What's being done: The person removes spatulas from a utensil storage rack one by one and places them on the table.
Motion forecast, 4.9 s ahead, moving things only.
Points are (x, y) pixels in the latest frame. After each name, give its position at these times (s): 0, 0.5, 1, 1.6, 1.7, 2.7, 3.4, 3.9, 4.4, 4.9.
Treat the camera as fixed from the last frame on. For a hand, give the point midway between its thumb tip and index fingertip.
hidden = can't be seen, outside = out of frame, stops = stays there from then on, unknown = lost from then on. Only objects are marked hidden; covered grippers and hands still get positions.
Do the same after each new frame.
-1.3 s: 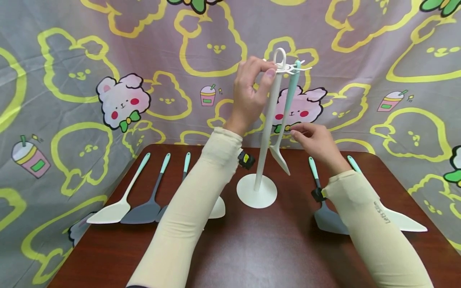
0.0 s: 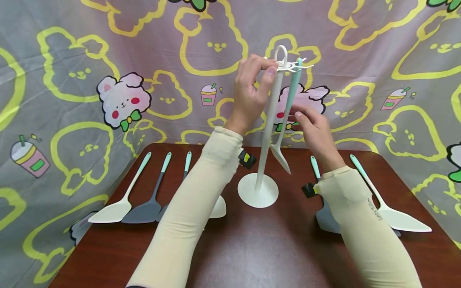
white spatula with mint handle: (285, 124) (285, 124) (285, 126) (287, 127) (287, 128) (289, 128) (292, 128) (294, 127) (297, 127) (300, 125)

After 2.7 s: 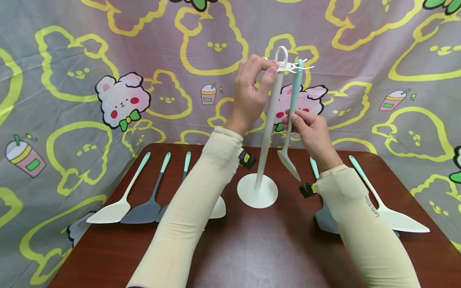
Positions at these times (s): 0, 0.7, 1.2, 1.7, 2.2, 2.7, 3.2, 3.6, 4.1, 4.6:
white spatula with mint handle: (290, 127) (293, 127) (294, 127) (297, 126) (301, 125) (303, 126) (300, 132) (295, 140) (289, 151) (285, 162)
right hand: (287, 113) (290, 112) (293, 110) (296, 109) (300, 110) (304, 111) (301, 116) (295, 125) (289, 138) (283, 148)

